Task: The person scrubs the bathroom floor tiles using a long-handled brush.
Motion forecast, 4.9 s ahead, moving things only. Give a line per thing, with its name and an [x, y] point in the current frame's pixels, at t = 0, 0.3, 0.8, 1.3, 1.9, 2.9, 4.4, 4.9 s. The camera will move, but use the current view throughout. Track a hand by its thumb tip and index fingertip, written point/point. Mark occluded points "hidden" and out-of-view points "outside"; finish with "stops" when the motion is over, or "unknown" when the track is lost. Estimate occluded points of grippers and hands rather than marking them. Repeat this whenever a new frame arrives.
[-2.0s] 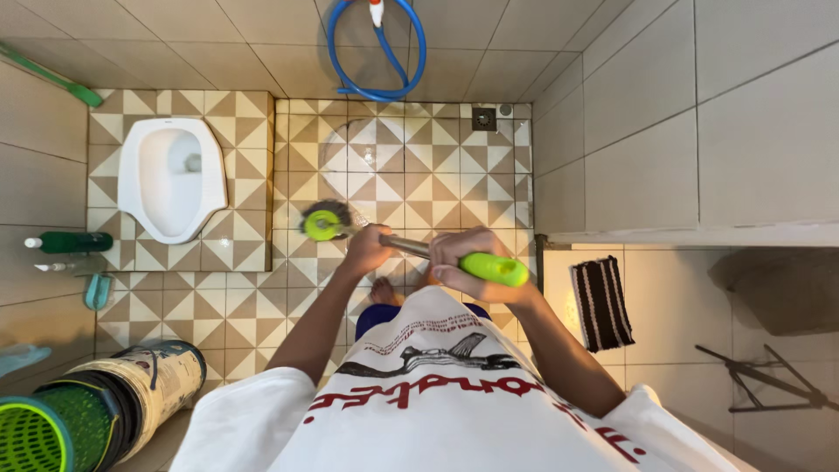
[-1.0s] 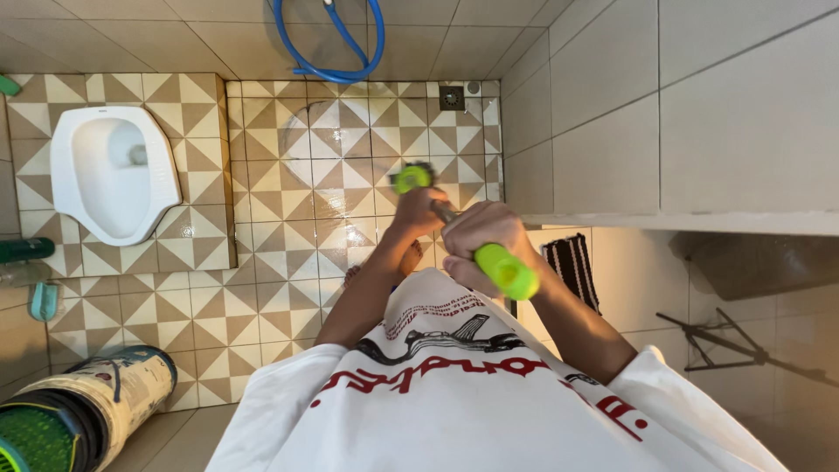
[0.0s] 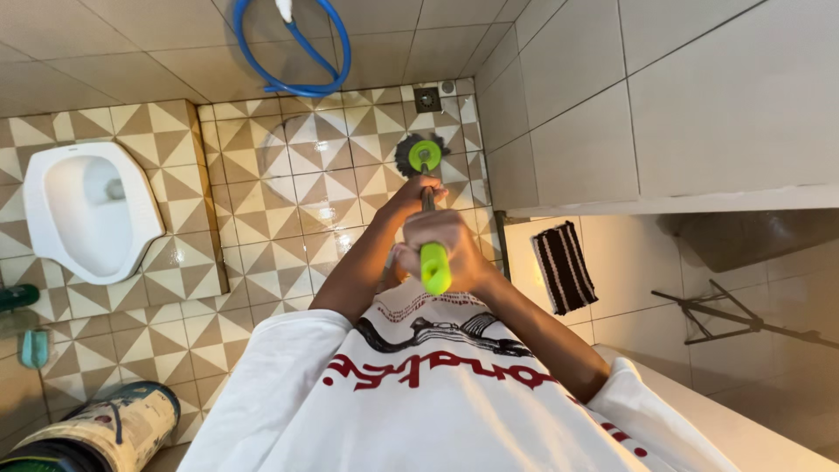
long-handled floor brush with lime green head and grip: [429, 201] [397, 216] [364, 247] [440, 207] [334, 234] [379, 192] [373, 205] [425, 185]
left hand: [447, 194]/[430, 198] [405, 221]/[400, 225] [363, 253]/[361, 252] [460, 226]/[459, 223] [322, 240]/[317, 242] [378, 195]/[376, 192] [358, 208]/[349, 211] [434, 183]/[420, 184]
right hand: [400, 252]/[431, 260] [415, 241]/[438, 254] [388, 253]/[405, 261] [394, 239]/[420, 243] [364, 250]/[387, 253] [399, 231]/[422, 238] [416, 221]/[443, 229] [418, 230]/[449, 232]

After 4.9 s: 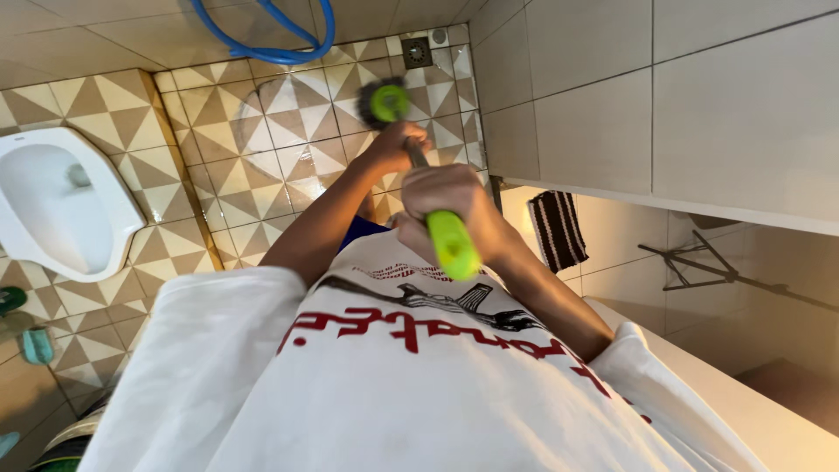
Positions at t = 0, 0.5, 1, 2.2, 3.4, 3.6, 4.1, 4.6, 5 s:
long-handled floor brush with lime green head and grip: [417, 156] [413, 155] [352, 175] [311, 164] [300, 196] [326, 180] [384, 160] [319, 213] [380, 193]
left hand: [429, 148]/[413, 150] [419, 162]/[409, 159] [340, 174]/[335, 173] [314, 161]/[303, 168] [298, 201]/[291, 200] [320, 180]/[317, 181] [411, 153]/[396, 157] [317, 208]/[315, 212] [393, 193]/[382, 194]
right hand: [409, 221]/[445, 223] [416, 209]/[452, 216] [399, 199]/[423, 212] [351, 192]/[373, 207] [335, 216]/[359, 221] [352, 206]/[378, 214] [352, 216]/[378, 217] [341, 233]/[364, 237] [385, 225]/[416, 231]

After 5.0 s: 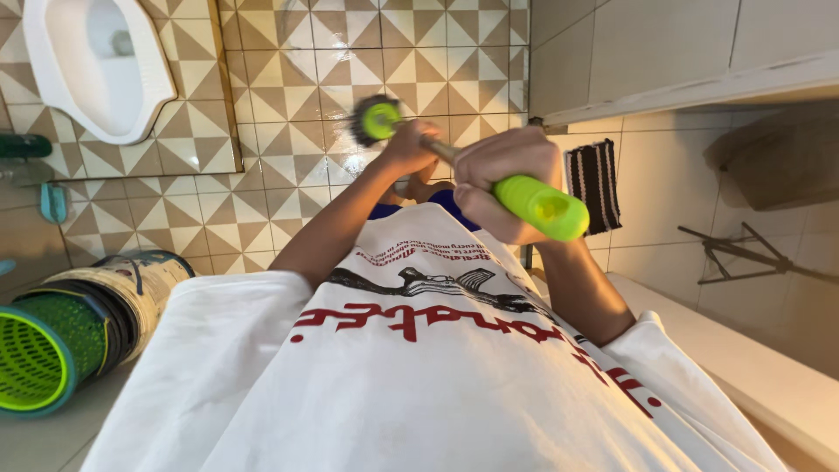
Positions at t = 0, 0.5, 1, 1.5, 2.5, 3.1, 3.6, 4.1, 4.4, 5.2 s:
long-handled floor brush with lime green head and grip: [439, 149] [455, 156] [374, 166] [475, 120] [448, 135] [442, 119] [428, 100] [510, 79] [449, 112] [488, 95]
left hand: [441, 152]/[428, 151] [461, 162]/[456, 158] [366, 167]/[359, 168] [482, 132]/[476, 133] [452, 132]/[446, 131] [443, 127]/[442, 123] [416, 92]/[413, 97] [520, 84]/[497, 87] [437, 109]/[427, 113] [483, 115]/[483, 106]
right hand: [467, 188]/[503, 202] [428, 207]/[465, 221] [420, 184]/[452, 199] [437, 154]/[467, 177] [458, 177]/[490, 203] [464, 161]/[503, 188] [479, 143]/[507, 161] [487, 137]/[525, 151] [514, 157]/[542, 180] [437, 147]/[478, 156]

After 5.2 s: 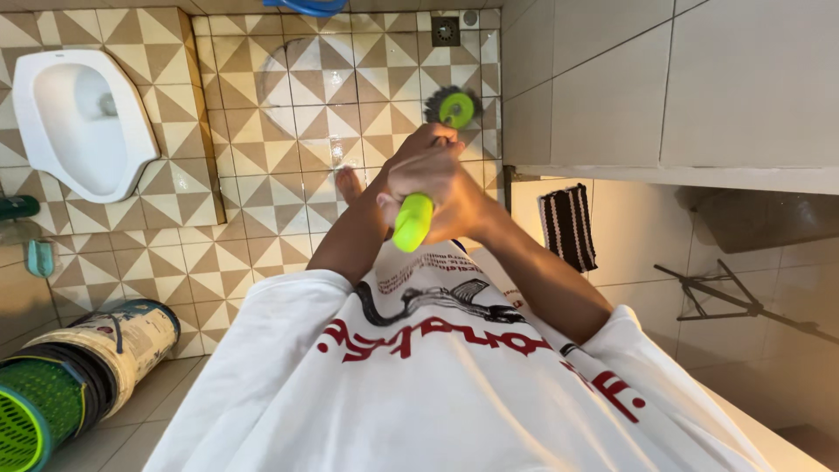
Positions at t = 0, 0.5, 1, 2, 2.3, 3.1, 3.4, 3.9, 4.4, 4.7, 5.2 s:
long-handled floor brush with lime green head and grip: [440, 144] [367, 190] [384, 181] [355, 186] [415, 161] [356, 187] [390, 173] [441, 162] [350, 190] [407, 177] [440, 159]
left hand: [445, 158]/[444, 150] [369, 186]/[363, 190] [395, 187]/[400, 178] [344, 181]/[343, 173] [426, 154]/[418, 153] [348, 185]/[347, 181] [395, 181]/[397, 164] [459, 158]/[457, 162] [339, 191]/[336, 190] [408, 175]/[398, 173] [455, 160]/[446, 157]
right hand: [384, 197]/[421, 204] [392, 213]/[422, 228] [385, 212]/[420, 217] [367, 239]/[398, 248] [378, 232]/[413, 246] [375, 220]/[406, 232] [400, 198]/[425, 218] [384, 208]/[412, 220] [384, 216]/[410, 227] [431, 217]/[459, 230] [403, 216]/[440, 229]

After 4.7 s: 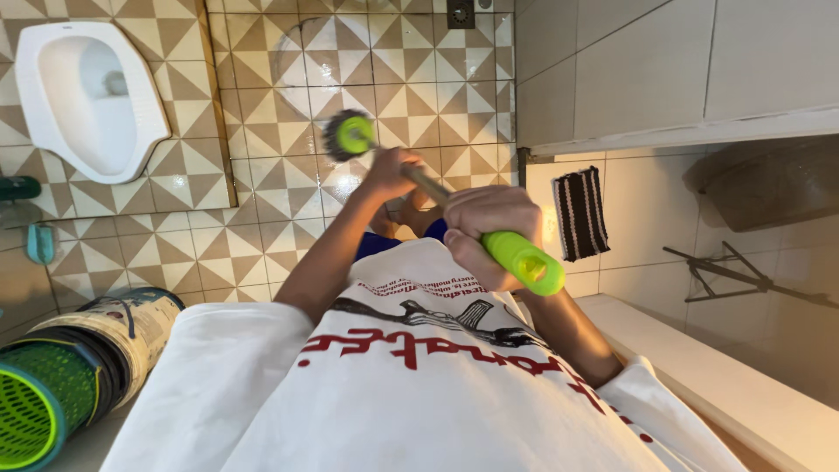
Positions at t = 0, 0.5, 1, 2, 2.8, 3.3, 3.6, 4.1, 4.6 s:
long-handled floor brush with lime green head and grip: [425, 182] [460, 166] [341, 177] [425, 201] [431, 216] [374, 226] [377, 219] [417, 201] [351, 212]
left hand: [423, 177]/[412, 174] [471, 163]/[462, 160] [348, 147]/[328, 155] [430, 177]/[409, 183] [462, 210]/[447, 205] [378, 215]/[367, 215] [386, 201]/[377, 205] [450, 192]/[443, 182] [349, 190]/[339, 198]
right hand: [457, 234]/[485, 248] [429, 233]/[466, 247] [366, 223]/[390, 241] [457, 317]/[513, 323] [367, 329]/[381, 319] [389, 304]/[436, 316] [384, 292]/[429, 310] [328, 284]/[361, 287] [388, 268]/[430, 281]

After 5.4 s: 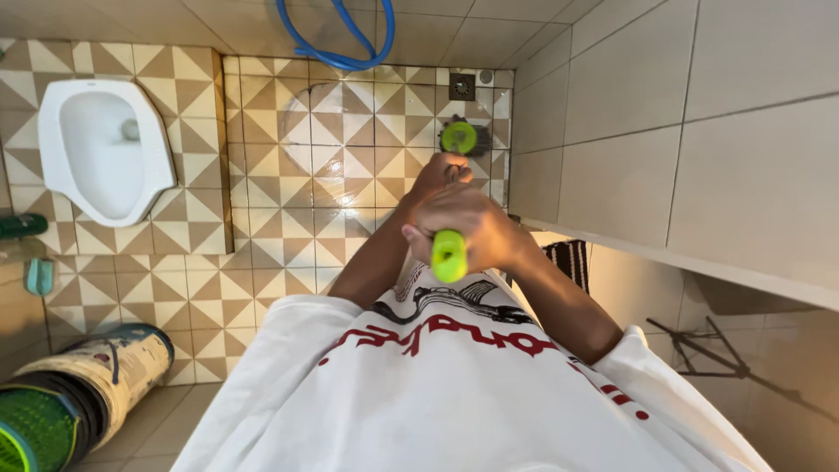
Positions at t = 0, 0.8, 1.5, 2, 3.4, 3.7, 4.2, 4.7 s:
long-handled floor brush with lime green head and grip: [454, 177] [415, 186] [412, 190] [382, 208] [388, 230] [435, 221] [366, 222] [454, 208]
left hand: [470, 176]/[466, 175] [415, 171]/[407, 176] [416, 185]/[411, 183] [367, 207]/[367, 206] [392, 230]/[390, 222] [458, 217]/[454, 216] [360, 203]/[351, 208] [457, 208]/[458, 205]
right hand: [408, 231]/[443, 241] [447, 225]/[481, 242] [437, 228]/[466, 245] [425, 225]/[445, 240] [409, 276]/[444, 279] [380, 270]/[410, 274] [408, 274]/[429, 282] [489, 290]/[533, 300]

